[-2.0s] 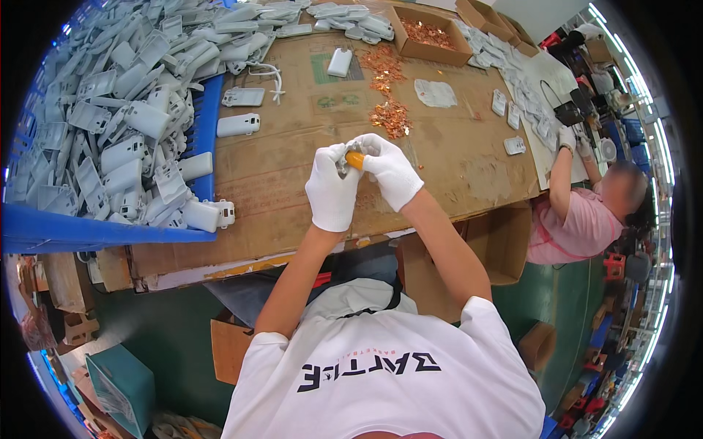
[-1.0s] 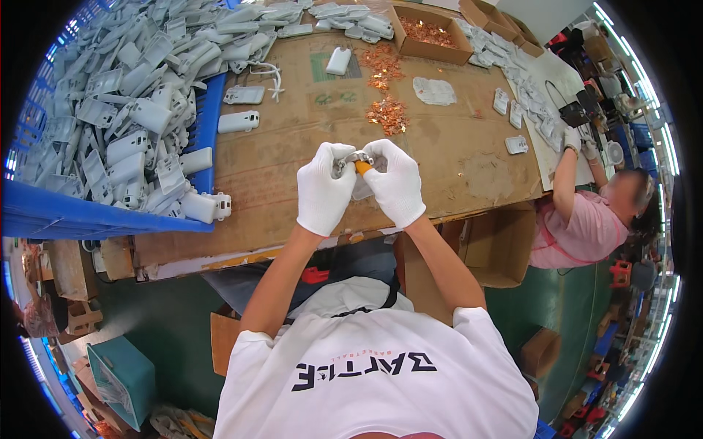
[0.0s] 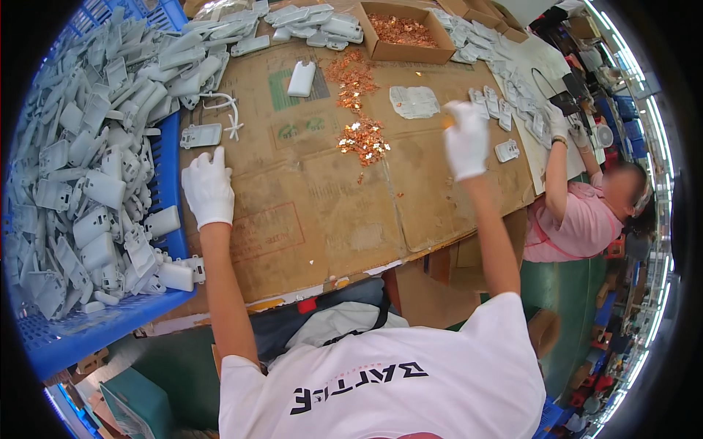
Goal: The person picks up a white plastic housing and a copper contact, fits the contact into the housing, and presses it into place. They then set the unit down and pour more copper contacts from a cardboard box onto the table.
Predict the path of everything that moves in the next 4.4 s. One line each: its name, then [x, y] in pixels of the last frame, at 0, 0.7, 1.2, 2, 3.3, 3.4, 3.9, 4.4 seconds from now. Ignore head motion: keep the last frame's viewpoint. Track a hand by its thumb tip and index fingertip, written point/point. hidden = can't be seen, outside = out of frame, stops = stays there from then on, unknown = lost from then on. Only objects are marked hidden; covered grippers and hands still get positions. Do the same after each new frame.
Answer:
orange-handled tool: [448, 122] [396, 158] [340, 198] [357, 201] [401, 150] [405, 152] [334, 211] [322, 206]
white plastic housing: [213, 177] [233, 187] [332, 216] [352, 216] [472, 111] stops
white plastic housing: [201, 135] [201, 135] [201, 135] [201, 135] [280, 207] [294, 206] [326, 222] [314, 222]
left hand: [229, 182]/[220, 156] [230, 199]/[227, 178] [323, 201]/[324, 172] [345, 200]/[342, 189] [277, 208]/[262, 186] [290, 202]/[280, 186] [323, 216]/[316, 189] [311, 220]/[300, 196]
right hand: [449, 123]/[448, 109] [389, 151]/[389, 146] [341, 195]/[338, 190] [358, 195]/[354, 183] [405, 150]/[401, 148] [406, 149]/[403, 147] [335, 204]/[330, 200] [319, 208]/[319, 196]

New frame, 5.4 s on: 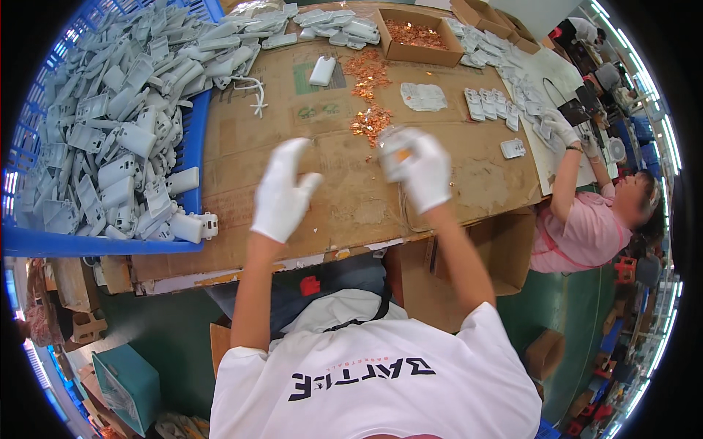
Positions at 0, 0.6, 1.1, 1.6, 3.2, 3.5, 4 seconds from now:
orange-handled tool: [403, 155] [384, 152] [398, 147] [403, 152] [350, 179] [361, 178] [357, 191]
white plastic housing: [392, 154] [468, 96] stops
white plastic housing: hidden hidden [255, 166] [334, 174] [357, 180] [365, 183] [355, 180]
left hand: [310, 178]/[302, 143] [202, 179]/[205, 176] [253, 172]/[240, 155] [328, 181]/[327, 147] [339, 185]/[332, 158] [345, 179]/[347, 166] [346, 173]/[343, 160]
right hand: [404, 152]/[399, 138] [387, 150]/[392, 143] [398, 148]/[400, 143] [409, 151]/[407, 149] [351, 175]/[349, 163] [359, 178]/[358, 169] [365, 185]/[362, 160]

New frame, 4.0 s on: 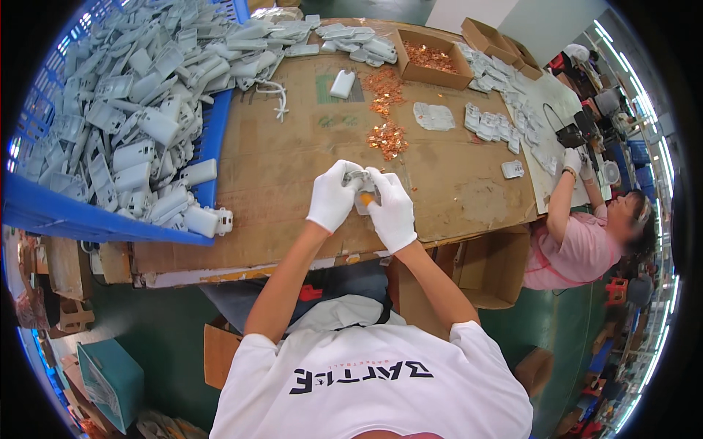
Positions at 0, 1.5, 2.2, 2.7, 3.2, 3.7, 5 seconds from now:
orange-handled tool: [367, 200] [340, 169] [359, 182] [361, 189] [355, 213] [367, 230] hidden
white plastic housing: [361, 191] [483, 134] stops
white plastic housing: hidden [333, 176] [352, 193] [357, 200] [353, 208] [357, 217] [366, 223]
left hand: [357, 182]/[355, 170] [325, 160]/[325, 151] [347, 181]/[348, 168] [353, 188]/[353, 174] [347, 197]/[339, 190] [349, 207]/[342, 199] [367, 227]/[359, 197]
right hand: [374, 195]/[373, 171] [341, 168]/[338, 163] [361, 180]/[355, 167] [363, 184]/[363, 175] [352, 210]/[353, 192] [366, 228]/[364, 206] [375, 232]/[363, 215]

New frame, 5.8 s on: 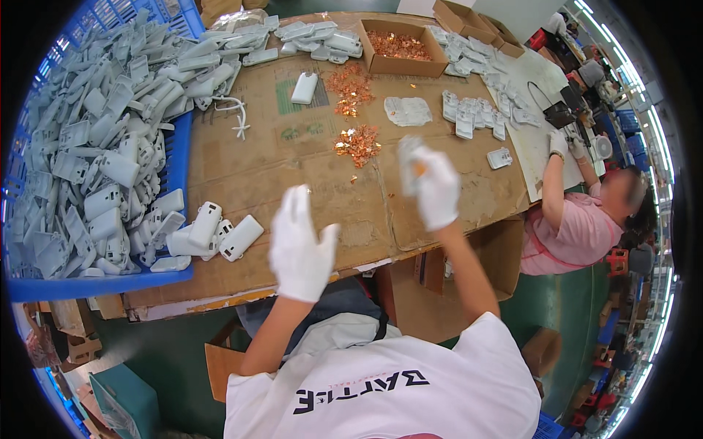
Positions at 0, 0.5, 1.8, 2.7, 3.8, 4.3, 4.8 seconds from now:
orange-handled tool: [420, 168] hidden [301, 203] [321, 190] [332, 207] [365, 243] [378, 199]
white plastic housing: [410, 165] [485, 140] stops
white plastic housing: [242, 237] [248, 231] [295, 208] [322, 204] [328, 217] [349, 226] [349, 228]
left hand: [327, 231]/[305, 191] [251, 245]/[246, 216] [293, 204]/[286, 188] [311, 202]/[314, 184] [320, 199]/[321, 191] [345, 221]/[345, 207] [343, 223]/[340, 202]
right hand: [424, 170]/[416, 157] [401, 163]/[383, 152] [303, 202]/[296, 196] [326, 194]/[317, 176] [333, 206]/[332, 193] [362, 240]/[362, 216] [363, 232]/[353, 217]

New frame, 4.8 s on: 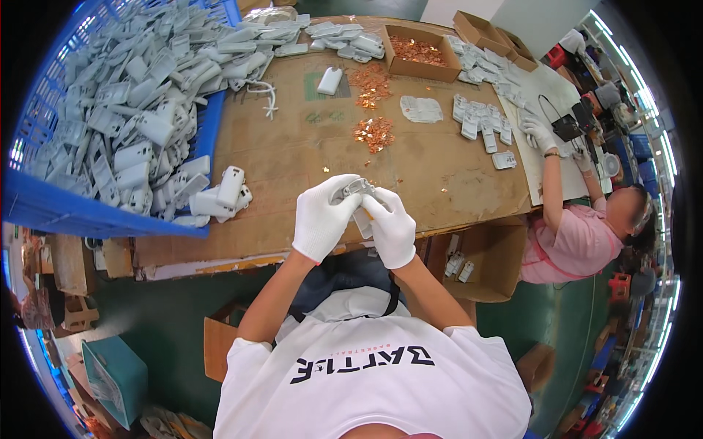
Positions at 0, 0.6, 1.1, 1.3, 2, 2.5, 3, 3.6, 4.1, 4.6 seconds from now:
orange-handled tool: [389, 183] [402, 152] [379, 158] [368, 162] [333, 174] [339, 180] [349, 183] [350, 201] [354, 208] hidden
white plastic housing: [360, 209] [470, 130] stops
white plastic housing: [231, 187] [244, 170] [293, 177] [298, 192] [331, 186] [331, 189] [335, 176] [338, 185] [342, 194] [342, 192]
left hand: [355, 198]/[354, 180] [243, 181]/[242, 156] [281, 168]/[283, 162] [289, 178]/[289, 167] [324, 160]/[328, 163] [328, 185]/[327, 165] [334, 167]/[334, 158] [336, 177]/[332, 168] [339, 199]/[338, 167] [337, 202]/[334, 168]
right hand: [372, 210]/[365, 194] [414, 150]/[404, 137] [393, 151]/[394, 152] [397, 159]/[395, 158] [337, 170]/[332, 157] [341, 176]/[338, 169] [348, 181]/[347, 160] [353, 199]/[347, 175] [356, 206]/[345, 187] [354, 214]/[342, 190]

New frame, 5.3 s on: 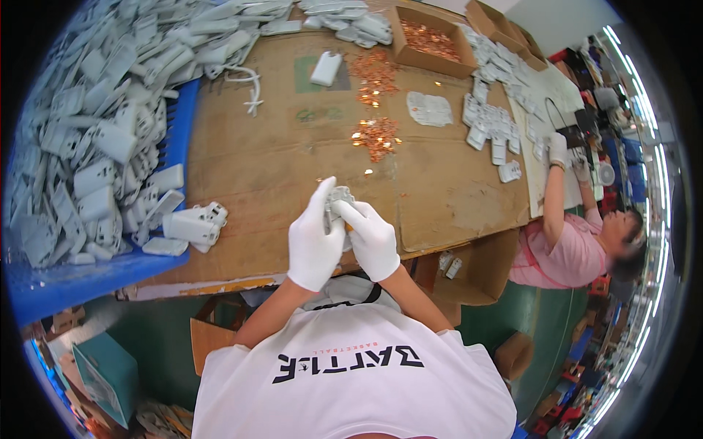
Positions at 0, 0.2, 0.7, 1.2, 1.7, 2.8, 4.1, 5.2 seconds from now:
orange-handled tool: hidden hidden [418, 141] [371, 165] hidden [310, 177] [369, 191] [382, 209]
white plastic housing: [339, 213] [430, 142] [478, 131] stops
white plastic housing: [191, 228] [191, 228] [191, 228] [191, 228] [191, 228] [287, 178] [367, 195] [383, 183]
left hand: [337, 219]/[331, 180] [311, 240]/[316, 212] [286, 292]/[284, 270] [285, 289]/[286, 273] [218, 253]/[205, 233] [280, 157]/[285, 150] [357, 178]/[360, 167] [375, 189]/[379, 167]
right hand: [349, 218]/[339, 199] [436, 145]/[433, 133] [422, 137]/[422, 116] [375, 162]/[363, 146] [346, 177]/[339, 176] [310, 180]/[306, 167] [366, 193]/[373, 175] [378, 205]/[376, 177]

